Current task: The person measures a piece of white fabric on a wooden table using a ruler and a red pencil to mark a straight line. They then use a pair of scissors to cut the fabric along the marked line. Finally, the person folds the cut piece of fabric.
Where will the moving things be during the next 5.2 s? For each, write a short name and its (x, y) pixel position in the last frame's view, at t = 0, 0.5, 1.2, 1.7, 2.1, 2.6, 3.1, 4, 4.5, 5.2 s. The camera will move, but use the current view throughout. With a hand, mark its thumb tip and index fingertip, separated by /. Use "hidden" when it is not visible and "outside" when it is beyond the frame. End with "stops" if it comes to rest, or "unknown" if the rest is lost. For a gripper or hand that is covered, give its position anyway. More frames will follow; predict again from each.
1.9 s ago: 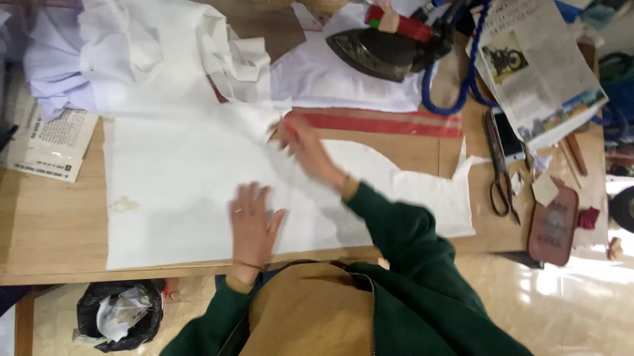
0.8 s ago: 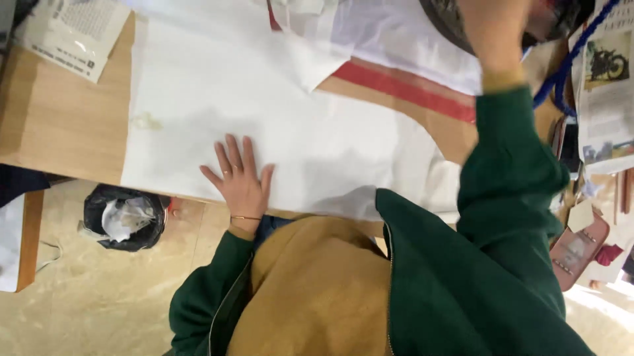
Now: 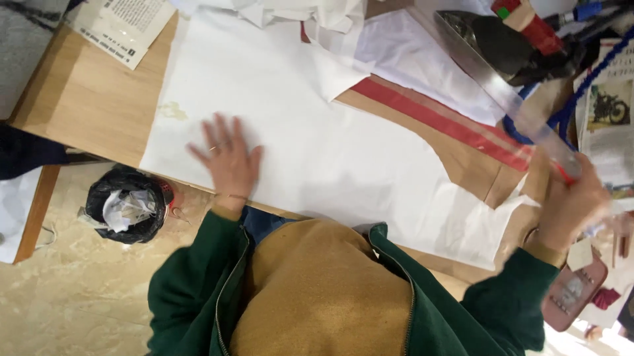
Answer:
clear ruler with red markings: (500, 91) (565, 93) (304, 100) (316, 103) (314, 102) (320, 107) (322, 106) (334, 110) (373, 71) (332, 123)
red pencil: (565, 175) (594, 214) (402, 153) (456, 175) (459, 174) (472, 176) (481, 177) (494, 170) (521, 191) (501, 181)
left hand: (263, 145)/(238, 116) (203, 74)/(184, 43) (242, 85)/(215, 61) (249, 83)/(220, 59) (233, 77)/(198, 52) (174, 59)/(164, 40) (183, 51)/(176, 51) (196, 62)/(173, 48) (304, 107)/(302, 88) (218, 66)/(200, 40)
right hand: (547, 159)/(568, 157) (577, 187)/(592, 187) (398, 149)/(405, 133) (449, 167)/(460, 164) (447, 169)/(451, 163) (455, 166)/(453, 163) (466, 164)/(458, 164) (479, 157)/(470, 160) (506, 174)/(499, 184) (481, 169)/(480, 175)

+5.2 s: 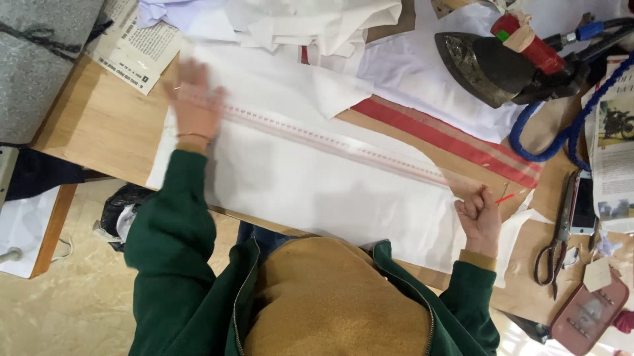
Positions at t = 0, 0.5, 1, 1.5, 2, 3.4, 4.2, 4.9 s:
clear ruler with red markings: (332, 140) (330, 135) (327, 135) (321, 130) stops
red pencil: (506, 198) (497, 184) (481, 188) (467, 188) (467, 184) (484, 180) (483, 177) (425, 182)
left hand: (221, 89)/(204, 64) (194, 92)/(191, 90) (188, 91)/(179, 86) (200, 85)/(185, 76) (202, 88)/(186, 79) (202, 86)/(185, 79) (201, 86)/(186, 77) (264, 109)/(255, 100)
right hand: (485, 185)/(483, 191) (474, 173)/(471, 182) (464, 181)/(460, 177) (459, 185)/(461, 178) (459, 181)/(464, 173) (467, 176)/(465, 175) (467, 174)/(468, 172) (429, 190)/(419, 200)

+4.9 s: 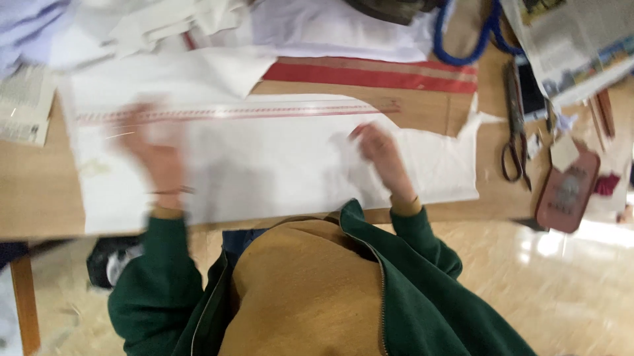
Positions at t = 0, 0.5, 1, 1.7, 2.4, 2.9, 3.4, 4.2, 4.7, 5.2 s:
red pencil: (357, 133) (246, 229) (245, 197) (266, 153) (68, 95) (67, 96) (162, 90) (289, 90) (349, 89) (391, 88)
left hand: (159, 121)/(144, 116) (238, 232)/(235, 235) outside (204, 167)/(177, 141) (184, 106)/(138, 113) (183, 111)/(139, 113) (202, 105)/(136, 110) (308, 137)/(276, 110) (348, 133)/(326, 107) (362, 131)/(348, 104)
right hand: (363, 139)/(358, 152) (248, 224)/(253, 233) (253, 204)/(240, 190) (257, 149)/(249, 151) (58, 90)/(69, 97) (57, 92)/(63, 100) (150, 92)/(163, 95) (280, 92)/(285, 95) (342, 86)/(346, 93) (389, 83)/(391, 92)

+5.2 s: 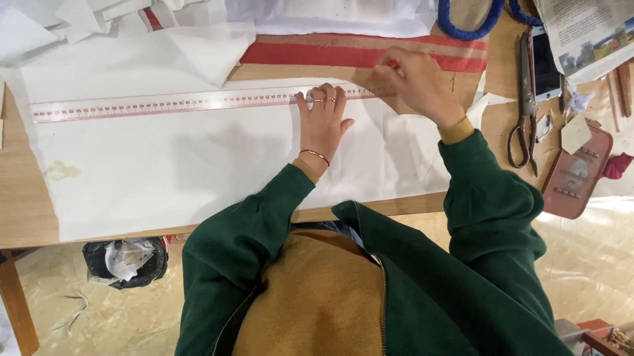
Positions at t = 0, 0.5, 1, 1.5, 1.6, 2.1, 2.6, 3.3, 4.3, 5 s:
clear ruler with red markings: (213, 101) (226, 97) (217, 99) (227, 132) (225, 133) (206, 102) (204, 111) (203, 110) (213, 106) (189, 106)
red pencil: (381, 70) (383, 73) (384, 77) (392, 112) (391, 111) (373, 94) (373, 96) (373, 94) (405, 97) (400, 96)
left hand: (351, 118)/(334, 88) (240, 108)/(231, 98) (204, 109)/(188, 97) (104, 129)/(77, 137) (88, 130)/(63, 138) (65, 128)/(29, 119) (47, 135)/(18, 130) (44, 130)/(22, 124) (32, 125)/(24, 128) (19, 123)/(13, 130)
right hand: (379, 65)/(381, 75) (371, 94)/(378, 79) (371, 102)/(376, 81) (374, 119)/(379, 113) (369, 117)/(374, 111) (353, 116)/(361, 94) (350, 116)/(355, 95) (352, 114)/(354, 92) (381, 85)/(383, 89) (382, 88)/(383, 89)

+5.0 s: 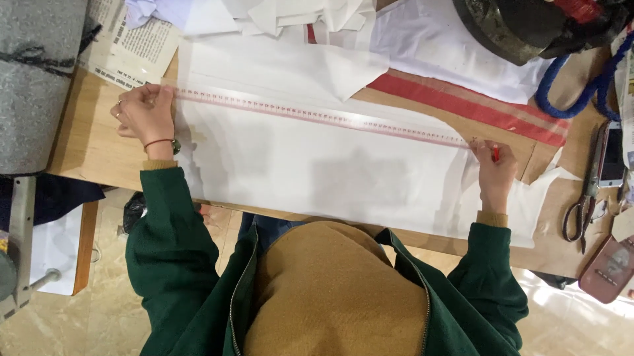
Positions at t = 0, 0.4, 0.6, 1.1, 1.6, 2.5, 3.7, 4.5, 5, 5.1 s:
red pencil: (495, 153) (492, 152) (491, 152) (492, 153) (490, 152) (297, 144) (191, 111) (323, 143) (399, 149) (451, 157)
left hand: (168, 90)/(162, 94) (173, 92)/(164, 90) (172, 89)/(164, 89) (178, 93)/(166, 88) (176, 91)/(161, 89) (173, 85)/(171, 86) (208, 88)/(252, 100) (337, 121)/(334, 123) (351, 112)/(377, 125) (362, 116)/(381, 131)
right hand: (480, 142)/(480, 143) (474, 140)/(475, 146) (474, 138)/(477, 140) (474, 141)/(476, 149) (476, 143)/(474, 147) (314, 140)/(304, 140) (200, 128)/(189, 119) (325, 163)/(318, 156) (408, 167)/(397, 158) (453, 174)/(444, 163)

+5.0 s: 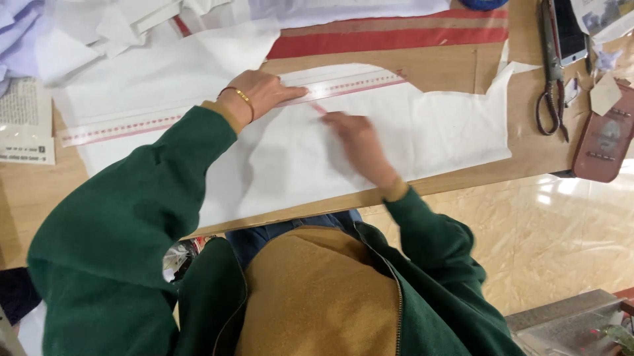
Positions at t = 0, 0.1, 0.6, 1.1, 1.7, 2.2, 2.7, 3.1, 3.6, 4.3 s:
clear ruler with red markings: (233, 108) (233, 108) (233, 108) (233, 108) (232, 106) (227, 126) (191, 32) outside outside outside
red pencil: (321, 111) (378, 97) (355, 104) (479, 74) (450, 83) (425, 91) (325, 43) hidden hidden outside
left hand: (262, 90)/(297, 93) (274, 89)/(303, 97) (347, 76)/(366, 83) (344, 79)/(374, 83) (283, 106)/(271, 88) (287, 111)/(285, 106) (298, 177)/(289, 165) (118, 295)/(127, 291) outside (4, 336)/(2, 331)
right hand: (338, 126)/(323, 121) (388, 115)/(374, 107) (365, 115)/(354, 113) (484, 84)/(472, 80) (422, 92)/(411, 87) (368, 119)/(363, 99) (302, 46)/(302, 43) outside (68, 53)/(59, 44) outside

